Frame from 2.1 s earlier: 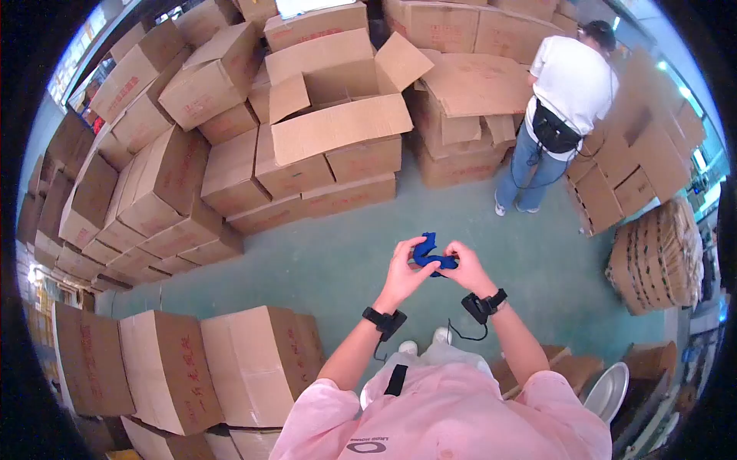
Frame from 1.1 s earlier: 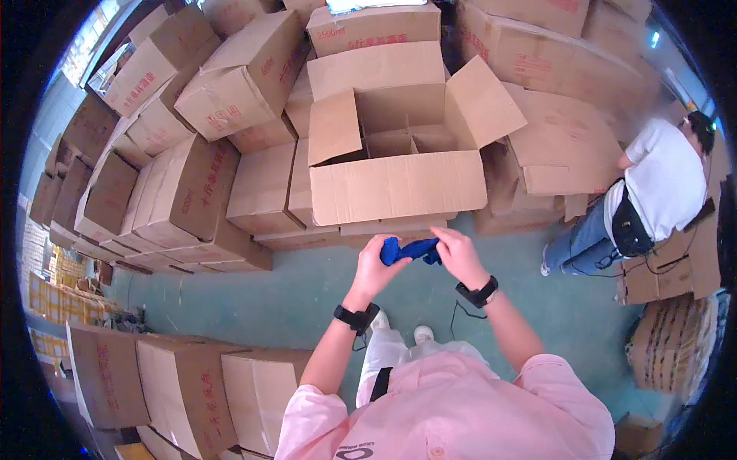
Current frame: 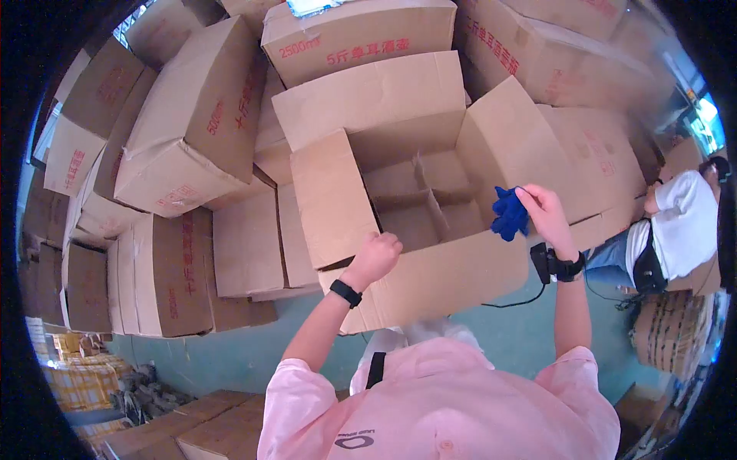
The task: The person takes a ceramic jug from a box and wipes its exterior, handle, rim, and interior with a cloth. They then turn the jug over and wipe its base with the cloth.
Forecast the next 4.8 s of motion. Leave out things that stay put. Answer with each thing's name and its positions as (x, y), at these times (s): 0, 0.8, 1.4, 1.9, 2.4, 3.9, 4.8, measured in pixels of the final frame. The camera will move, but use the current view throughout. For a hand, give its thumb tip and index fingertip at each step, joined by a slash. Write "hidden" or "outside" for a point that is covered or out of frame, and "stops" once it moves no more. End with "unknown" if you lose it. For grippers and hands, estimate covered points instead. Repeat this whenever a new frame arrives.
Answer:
blue cloth: (509, 214) (541, 194) (540, 188) (402, 170) (365, 187) (339, 182) (472, 377)
brown ceramic jug: hidden (335, 188) (335, 188) (335, 188) (335, 188) (313, 160) (419, 349)
cardboard box flap: (334, 199) (296, 207) (270, 216) (271, 213) (271, 212) (272, 201) (333, 205)
left hand: (395, 256)/(394, 252) (318, 250)/(315, 234) (253, 260)/(242, 244) (246, 253)/(239, 242) (249, 254)/(246, 246) (264, 250)/(258, 238) (383, 363)/(379, 345)
right hand: (519, 192)/(515, 199) (579, 176)/(572, 170) (585, 168)/(581, 162) (403, 126)/(406, 132) (345, 169)/(358, 169) (337, 144)/(333, 149) (461, 342)/(455, 333)

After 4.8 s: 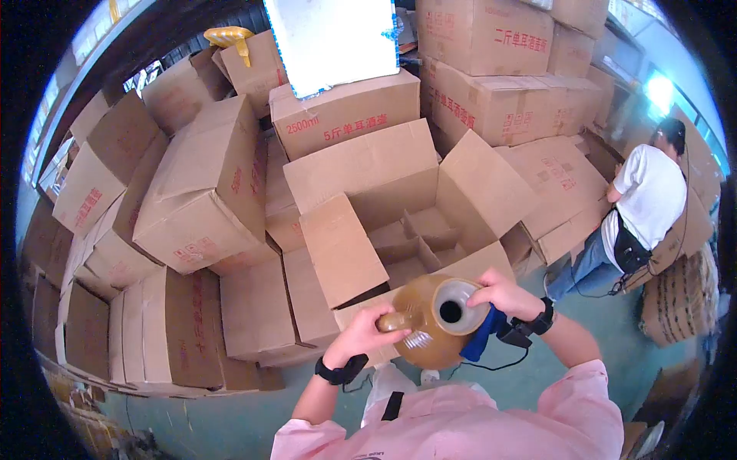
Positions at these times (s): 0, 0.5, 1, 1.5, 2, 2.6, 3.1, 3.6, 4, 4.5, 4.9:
blue cloth: (485, 331) (491, 367) (452, 374) (428, 379) (438, 376) (431, 346) (401, 342) (362, 348) (384, 332) (375, 355) (348, 347)
brown ceramic jug: (435, 321) (447, 355) (404, 363) (377, 372) (391, 372) (380, 387) (368, 384) (378, 397) (376, 381) (364, 386) (357, 389)
left hand: (409, 332)/(402, 321) (401, 356)/(398, 349) (285, 385)/(283, 387) (352, 389)/(334, 368) (377, 383)/(372, 378) (353, 388)/(353, 395) (351, 388)/(346, 400) (361, 392)/(355, 404) (374, 382)/(368, 393) (361, 380)/(355, 392) (340, 378)/(336, 389)
right hand: (466, 300)/(460, 301) (476, 341)/(477, 339) (436, 345)/(432, 341) (407, 354)/(405, 352) (412, 347)/(417, 351) (418, 312)/(412, 317) (394, 305)/(382, 285) (384, 386)/(362, 379) (376, 356)/(366, 342) (365, 360)/(358, 353) (374, 370)/(351, 366)

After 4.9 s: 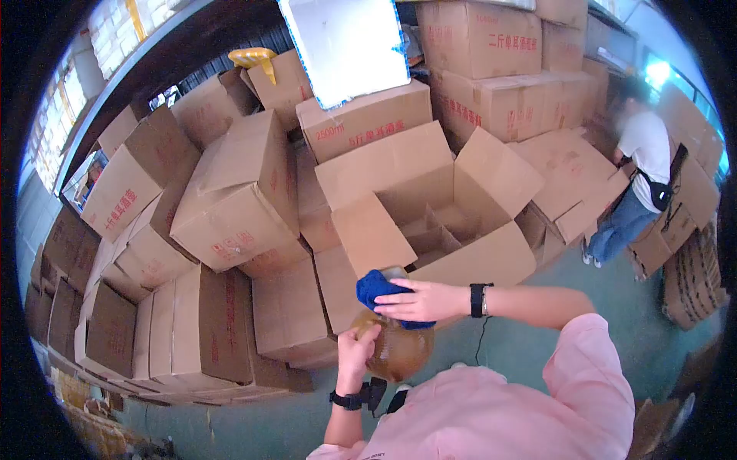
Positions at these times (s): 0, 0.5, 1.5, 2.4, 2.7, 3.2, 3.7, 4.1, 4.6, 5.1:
blue cloth: (385, 293) (390, 294) (380, 321) (333, 325) (330, 308) (299, 290) (261, 292) (273, 298) (281, 306) (277, 314)
brown ceramic jug: (394, 338) (390, 332) (360, 330) (319, 329) (319, 314) (281, 297) (244, 284) (255, 298) (265, 310) (259, 307)
left hand: (377, 326)/(374, 337) (373, 323)/(369, 332) (352, 344)/(352, 356) (319, 344)/(316, 349) (320, 332)/(317, 337) (275, 303)/(273, 307) (243, 287)/(241, 293) (251, 294)/(248, 300) (256, 301)/(252, 307) (257, 302)/(253, 307)
right hand: (409, 315)/(388, 312) (420, 323)/(397, 313) (369, 318)/(360, 280) (325, 322)/(325, 291) (324, 307)/(325, 277) (303, 292)/(299, 263) (264, 304)/(264, 272) (275, 316)/(269, 286) (284, 320)/(277, 296) (273, 318)/(281, 282)

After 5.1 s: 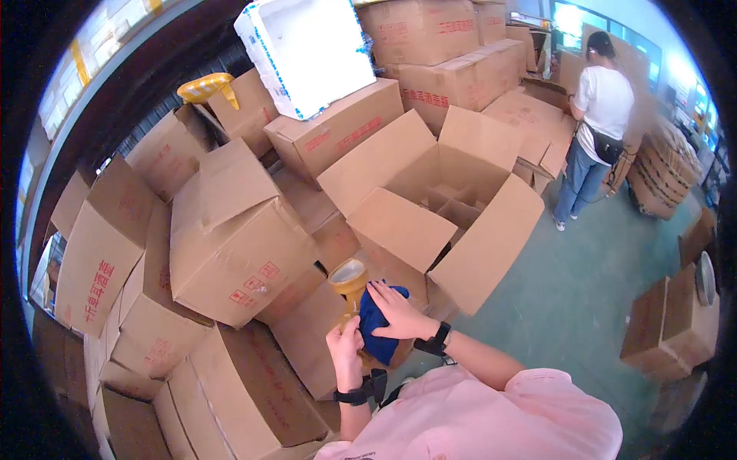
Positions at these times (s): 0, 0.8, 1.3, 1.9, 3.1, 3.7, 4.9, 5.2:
blue cloth: (379, 323) (371, 320) (401, 319) (389, 314) (416, 275) (414, 279) (400, 321) (403, 324)
brown ceramic jug: (362, 322) (352, 316) (352, 307) (352, 285) (379, 312) (390, 322) (386, 343) (389, 345)
left hand: (356, 318)/(354, 327) (343, 316)/(343, 324) (330, 314)/(331, 323) (319, 283)/(322, 295) (359, 308)/(358, 319) (379, 329)/(377, 339) (382, 342)/(377, 352) (387, 341)/(380, 352)
right hand: (373, 331)/(370, 285) (376, 320)/(364, 280) (396, 322)/(391, 289) (375, 332)/(397, 273) (415, 265)/(402, 254) (409, 281)/(399, 268) (402, 322)/(387, 314) (403, 326)/(396, 323)

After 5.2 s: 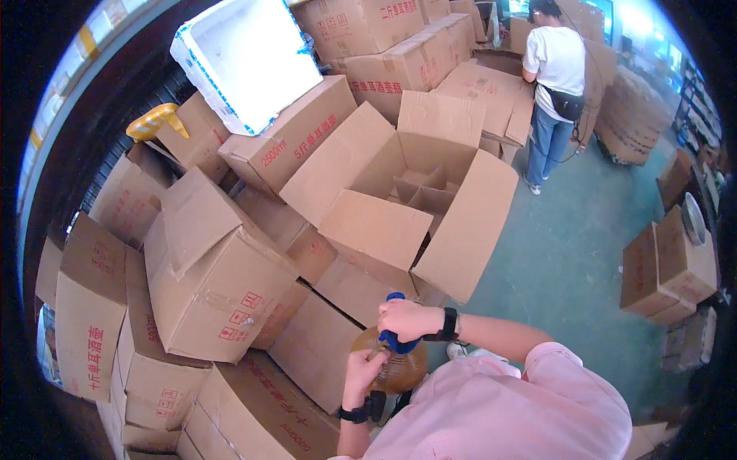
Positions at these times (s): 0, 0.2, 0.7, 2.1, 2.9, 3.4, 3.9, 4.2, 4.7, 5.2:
blue cloth: (397, 332) (403, 330) (407, 327) (395, 314) (386, 310) (380, 305) (382, 334) (389, 332) (365, 343) (360, 347)
brown ceramic jug: (388, 356) (389, 355) (387, 354) (370, 350) (359, 349) (362, 344) (354, 348) (358, 353) (345, 344) (337, 349)
left hand: (385, 353)/(381, 366) (385, 351)/(382, 363) (386, 353)/(380, 364) (362, 353)/(363, 364) (355, 347)/(357, 360) (350, 340)/(354, 351) (347, 340)/(352, 351) (344, 346)/(350, 355) (338, 338)/(343, 345) (333, 342)/(335, 348)
right hand: (397, 335)/(390, 333) (410, 333)/(394, 328) (419, 329)/(387, 320) (393, 324)/(376, 298) (379, 314)/(370, 301) (372, 312)/(368, 301) (385, 341)/(370, 321) (389, 339)/(376, 324) (377, 361)/(353, 331) (379, 365)/(344, 349)

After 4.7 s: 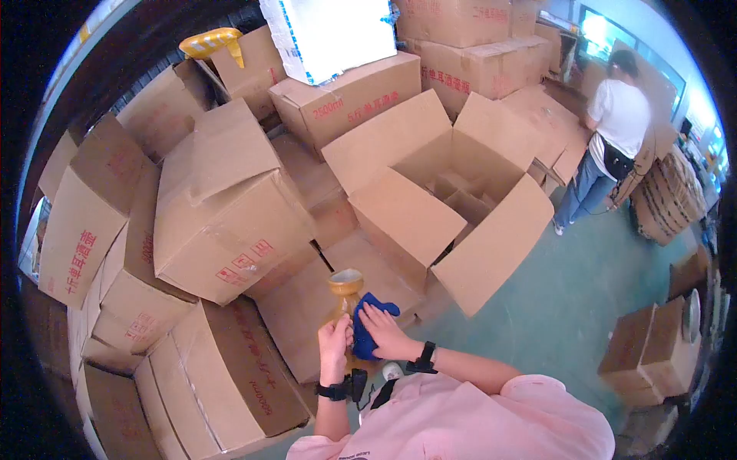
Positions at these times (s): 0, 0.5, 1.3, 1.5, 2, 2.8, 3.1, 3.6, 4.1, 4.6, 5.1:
blue cloth: (368, 327) (363, 330) (386, 321) (380, 331) (382, 312) (360, 305) (344, 317) (284, 364) (193, 413) (176, 409) (195, 413)
brown ceramic jug: (351, 323) (342, 325) (350, 310) (343, 298) (350, 309) (339, 328) (318, 337) (272, 387) (188, 422) (173, 414) (176, 408)
left hand: (346, 315)/(349, 324) (340, 317)/(339, 324) (332, 300)/(330, 310) (328, 289)/(327, 295) (331, 297)/(335, 298) (336, 338)/(331, 337) (321, 353)/(310, 341) (281, 405)/(274, 406) (197, 437)/(193, 434) (179, 425)/(171, 419) (173, 417)/(167, 417)
right hand: (374, 348)/(361, 311) (375, 353)/(348, 327) (380, 334)/(384, 291) (373, 341)/(383, 297) (375, 322)/(372, 288) (347, 300)/(341, 286) (332, 308)/(323, 296) (268, 366)/(248, 344) (180, 414)/(159, 387) (166, 409)/(151, 380) (190, 407)/(164, 381)

